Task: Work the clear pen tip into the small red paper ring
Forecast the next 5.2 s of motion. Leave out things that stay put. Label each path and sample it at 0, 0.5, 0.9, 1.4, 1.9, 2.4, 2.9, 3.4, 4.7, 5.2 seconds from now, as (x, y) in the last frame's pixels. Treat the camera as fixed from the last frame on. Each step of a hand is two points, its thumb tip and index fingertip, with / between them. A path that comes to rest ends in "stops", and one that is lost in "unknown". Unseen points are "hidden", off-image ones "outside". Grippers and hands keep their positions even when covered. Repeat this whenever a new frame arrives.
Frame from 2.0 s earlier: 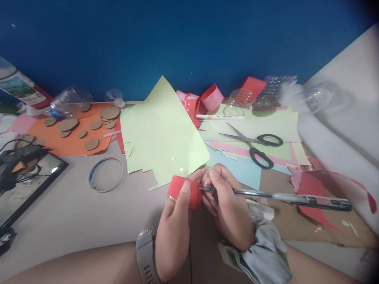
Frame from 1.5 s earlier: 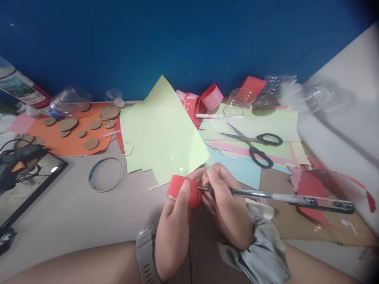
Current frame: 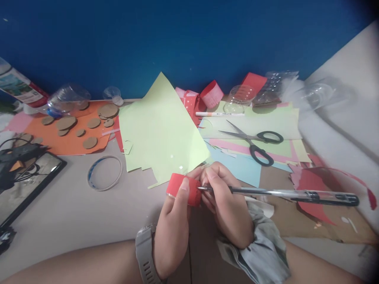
clear pen with black grip: (280, 193) (279, 194) (278, 194) (274, 189) (275, 191) (284, 202) (287, 205) (290, 206) (288, 202) (291, 202)
left hand: (188, 174)/(203, 169) (188, 174)/(204, 168) (186, 175)/(199, 169) (187, 174)/(203, 168) (188, 174)/(204, 169) (185, 169)/(212, 170) unknown
right hand: (198, 163)/(208, 186) (199, 163)/(208, 187) (198, 164)/(207, 187) (199, 165)/(207, 188) (199, 165)/(207, 187) (202, 168)/(208, 194) (199, 167)/(205, 191) (200, 170)/(206, 192) (196, 170)/(205, 193) (199, 171)/(205, 192)

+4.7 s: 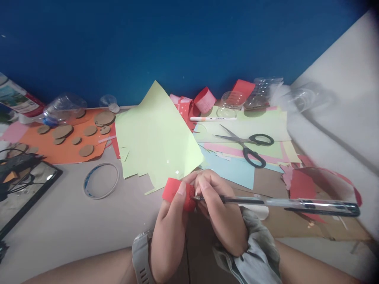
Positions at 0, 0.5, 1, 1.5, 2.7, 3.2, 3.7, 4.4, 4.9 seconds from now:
left hand: (184, 178)/(197, 173) (184, 178)/(197, 175) (183, 179)/(196, 179) (183, 181)/(194, 180) (184, 180)/(198, 177) (184, 179)/(198, 176) (182, 181)/(195, 181) (183, 181)/(194, 187) (183, 182)/(195, 189)

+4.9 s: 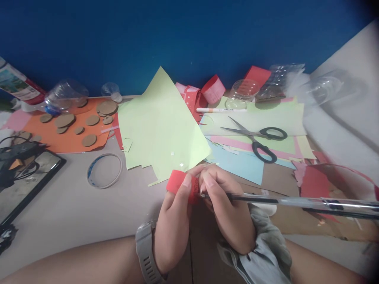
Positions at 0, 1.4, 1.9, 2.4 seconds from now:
left hand: (188, 175)/(199, 182) (189, 172)/(201, 187) stops

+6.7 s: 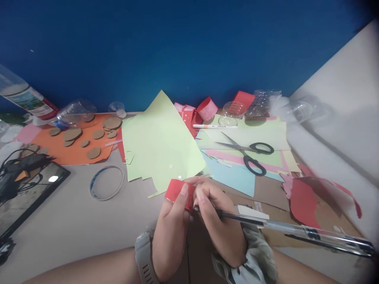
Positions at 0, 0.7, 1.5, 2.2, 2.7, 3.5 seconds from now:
clear pen with black grip: (284, 228) (283, 224) (279, 223) (270, 207) (279, 214) (262, 199)
left hand: (187, 178)/(200, 190) (187, 179)/(200, 187) (188, 178)/(202, 183) (189, 183)/(201, 179) (193, 183)/(200, 179) (189, 178)/(199, 175)
right hand: (196, 186)/(203, 211) (193, 188)/(204, 214) (196, 188)/(202, 212) (211, 170)/(207, 195) (217, 170)/(209, 196) (208, 168)/(204, 194)

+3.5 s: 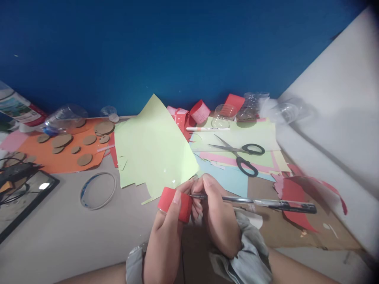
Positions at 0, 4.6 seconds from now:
right hand: (201, 171)/(198, 198) (189, 177)/(197, 202)

